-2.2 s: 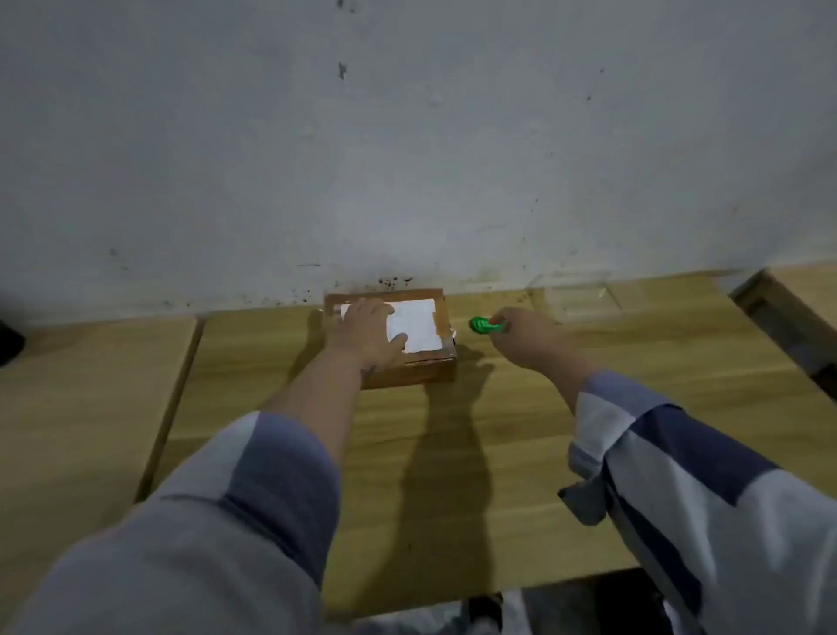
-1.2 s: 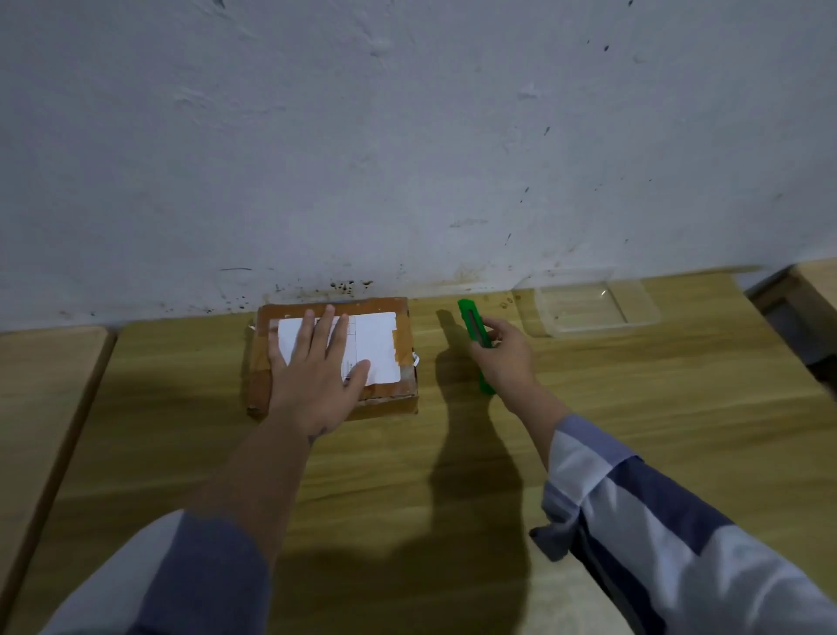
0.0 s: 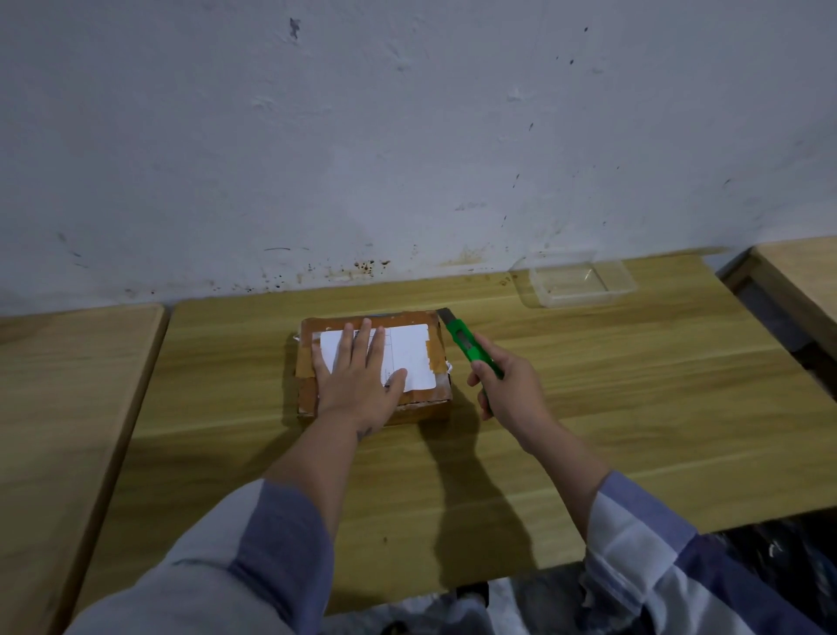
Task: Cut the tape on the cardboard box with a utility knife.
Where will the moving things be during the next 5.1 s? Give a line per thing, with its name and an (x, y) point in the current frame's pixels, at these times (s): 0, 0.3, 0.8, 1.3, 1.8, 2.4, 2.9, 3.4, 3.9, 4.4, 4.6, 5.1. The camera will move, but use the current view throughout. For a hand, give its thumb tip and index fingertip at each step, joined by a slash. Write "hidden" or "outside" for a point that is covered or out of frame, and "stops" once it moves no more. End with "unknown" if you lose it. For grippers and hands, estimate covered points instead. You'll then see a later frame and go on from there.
cardboard box with white label: (374, 364) (374, 364) (374, 364) (374, 364) (374, 364) (374, 364) (374, 364) (378, 365) (413, 363) (423, 340) stops
green utility knife: (475, 352) (476, 354) (474, 354) (470, 353) (466, 353) (463, 382) (475, 399) (474, 368) (482, 297) (481, 303) (478, 309) (471, 310)
left hand: (403, 364)/(379, 322) (403, 363)/(379, 322) (404, 363)/(379, 321) (402, 362)/(379, 321) (402, 362)/(378, 320) (403, 362)/(377, 320) (403, 362)/(377, 320) (406, 364)/(376, 325) (426, 362)/(425, 316) (436, 331)/(415, 293) (435, 331)/(413, 292) (450, 337)/(411, 293)
right hand: (476, 363)/(478, 328) (478, 365)/(479, 332) (475, 364)/(477, 333) (471, 359)/(467, 327) (472, 358)/(462, 325) (470, 390)/(459, 355) (487, 408)/(469, 371) (442, 379)/(484, 341) (463, 312)/(482, 270) (484, 314)/(484, 278) (480, 321)/(480, 286) (472, 325)/(476, 287)

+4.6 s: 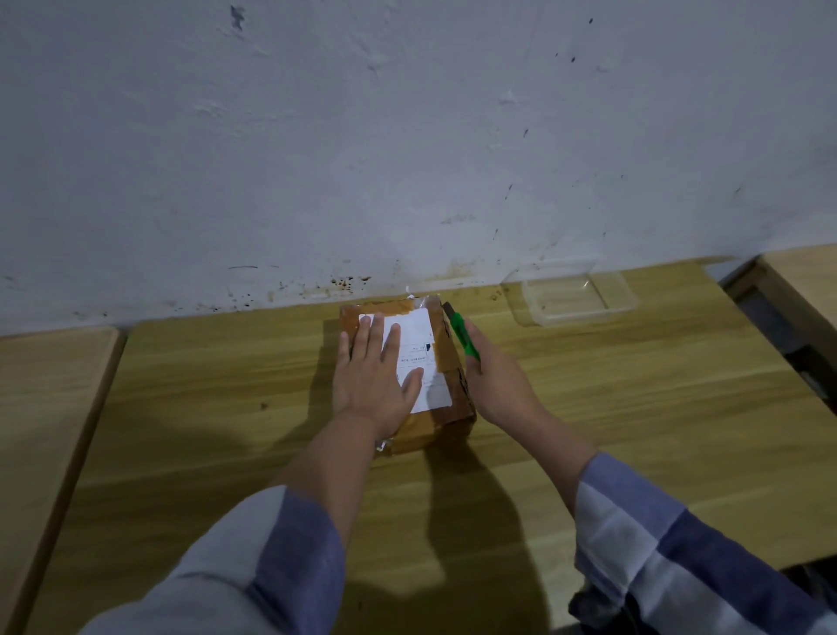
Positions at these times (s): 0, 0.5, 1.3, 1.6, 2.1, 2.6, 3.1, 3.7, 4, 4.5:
green utility knife: (466, 339) (458, 340) (455, 334) (447, 325) (457, 359) (464, 382) (473, 411) (488, 396) (495, 359) (519, 386)
left hand: (418, 362)/(395, 316) (435, 369)/(392, 317) (435, 370)/(393, 317) (437, 370)/(393, 317) (436, 368)/(393, 317) (435, 368)/(394, 318) (435, 371)/(394, 320) (436, 374)/(392, 322) (437, 354)/(397, 316) (454, 414)/(414, 334)
right hand: (468, 354)/(468, 312) (459, 357)/(464, 313) (458, 352)/(460, 306) (457, 360)/(456, 304) (450, 382)/(458, 339) (474, 415)/(468, 360) (491, 447)/(475, 384) (468, 409)/(493, 363) (478, 371)/(502, 329) (513, 396)/(522, 356)

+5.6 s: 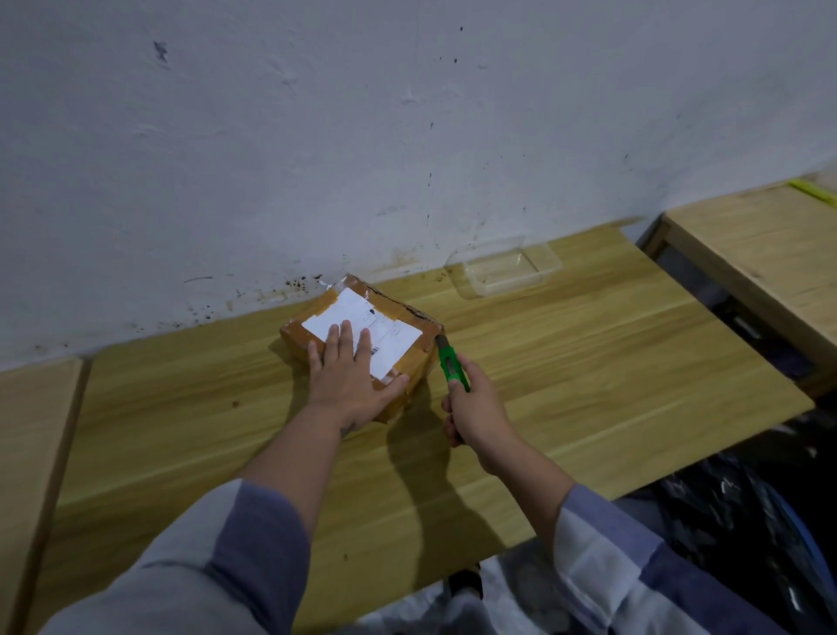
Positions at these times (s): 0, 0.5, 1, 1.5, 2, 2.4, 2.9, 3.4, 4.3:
green utility knife: (454, 373) (447, 376) (441, 386) (446, 392) (453, 384) (449, 381) (453, 380) (449, 380) (442, 410)
right hand: (455, 379)/(457, 349) (450, 385)/(448, 353) (439, 402)/(446, 365) (449, 403)/(451, 369) (457, 392)/(457, 361) (452, 390)/(452, 357) (454, 390)/(455, 357) (452, 389)/(454, 355) (444, 418)/(443, 382)

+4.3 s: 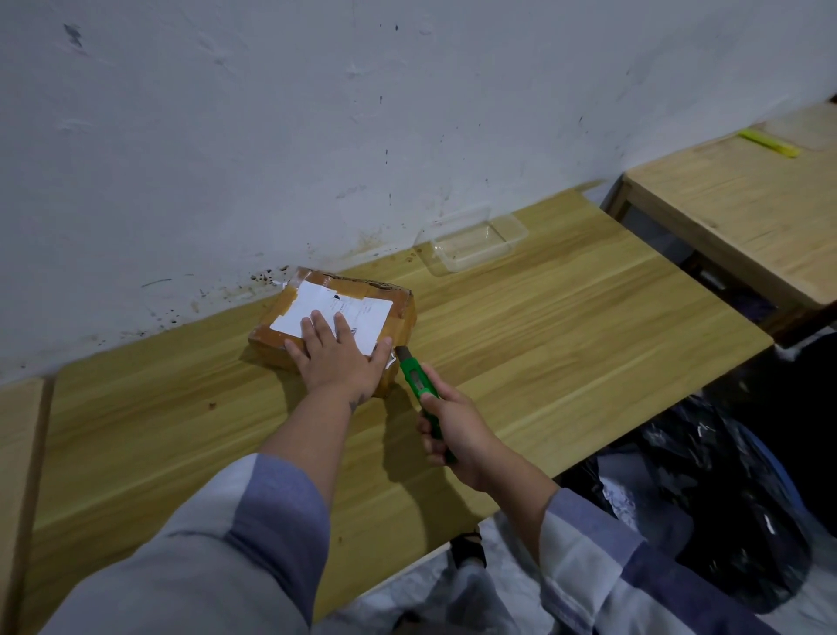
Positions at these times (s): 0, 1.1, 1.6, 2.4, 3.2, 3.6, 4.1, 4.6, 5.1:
green utility knife: (421, 386) (443, 365) (440, 348) (414, 366) (411, 357) stops
left hand: (386, 337)/(335, 311) (410, 336)/(357, 298) (378, 340)/(353, 306) (371, 338)/(350, 308) (372, 328)/(349, 301) stops
right hand: (424, 393)/(419, 359) (448, 372)/(442, 339) (440, 349)/(437, 319) (414, 372)/(412, 338) (411, 363)/(408, 328) (408, 357)/(405, 325) (406, 359)/(404, 327) stops

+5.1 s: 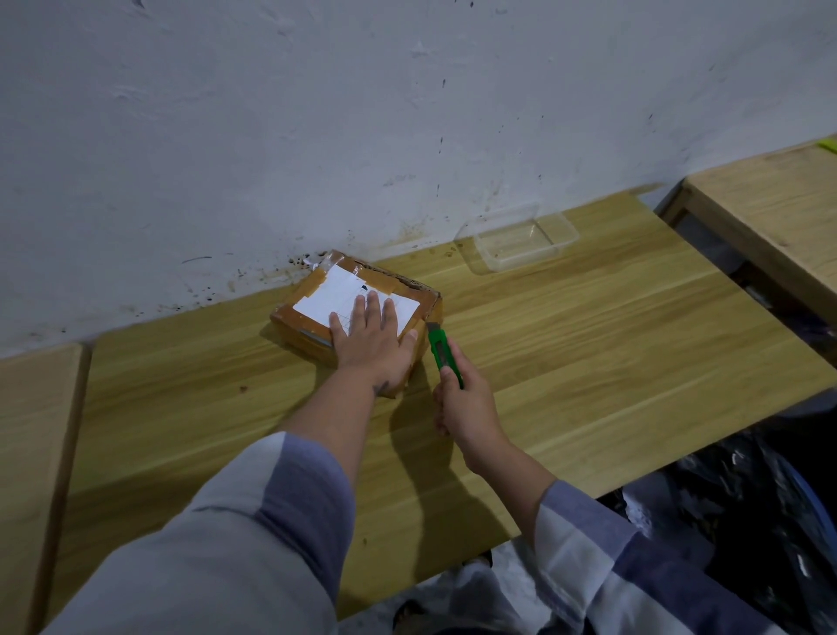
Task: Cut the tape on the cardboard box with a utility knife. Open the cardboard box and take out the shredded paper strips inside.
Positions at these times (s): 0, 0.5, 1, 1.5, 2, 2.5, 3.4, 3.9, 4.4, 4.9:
cardboard box with white label: (357, 317) (357, 317) (357, 317) (356, 319) (357, 324) (361, 321) (350, 346) (322, 371) (350, 351) (356, 365)
green utility knife: (445, 357) (440, 372) (434, 395) (487, 371) (485, 332) (458, 296) (456, 303) stops
left hand: (411, 326)/(388, 295) (406, 325)/(387, 296) (407, 325)/(387, 296) (407, 328)/(388, 298) (404, 330)/(390, 302) (412, 329)/(389, 298) (384, 342)/(361, 312) (347, 388)/(326, 349) (329, 375)/(314, 332) (338, 400)/(268, 349)
right hand: (444, 367)/(447, 332) (441, 376)/(440, 338) (435, 397)/(434, 360) (486, 372)/(486, 338) (469, 341)/(491, 302) (464, 297)/(466, 285) (403, 339)/(407, 352) (383, 316)/(383, 295) (407, 360)/(422, 325) (395, 389)/(374, 367)

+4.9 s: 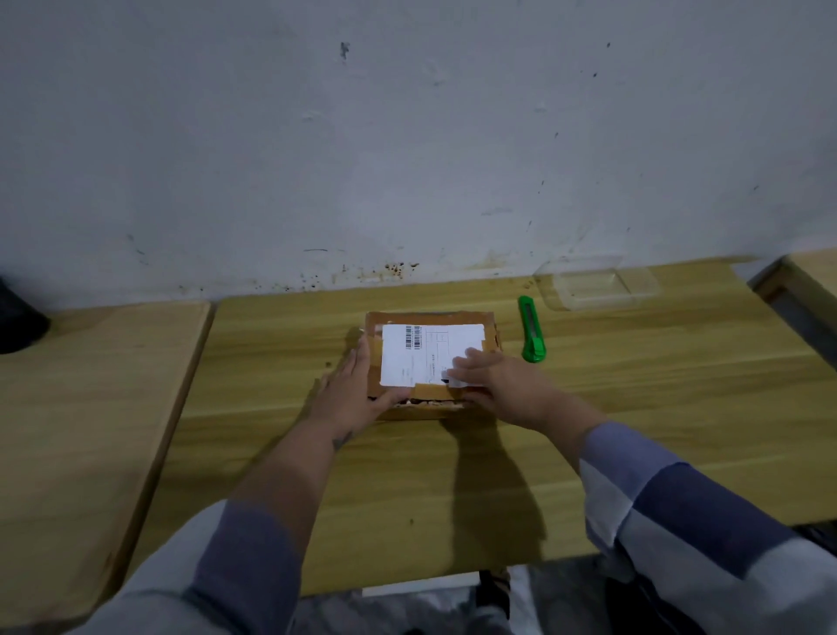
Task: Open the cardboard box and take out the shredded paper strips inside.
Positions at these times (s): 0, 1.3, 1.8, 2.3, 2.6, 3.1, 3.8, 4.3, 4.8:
cardboard box with white label: (432, 361) (435, 350) (444, 356) (442, 349) (441, 341) stops
left hand: (412, 387)/(360, 332) (388, 371)/(376, 357) (396, 368)/(360, 330) (375, 283)/(359, 269) (380, 270)/(348, 239) (380, 300)/(370, 273) (342, 340)/(350, 319) (444, 372)/(411, 309) (443, 384)/(419, 323)
right hand: (464, 390)/(446, 367) (407, 354)/(395, 337) (415, 317)/(400, 311) (490, 287)/(487, 253) (495, 254)/(500, 207) (478, 279)/(479, 242) (477, 337)/(476, 318) (438, 371)/(440, 306) (442, 382)/(442, 314)

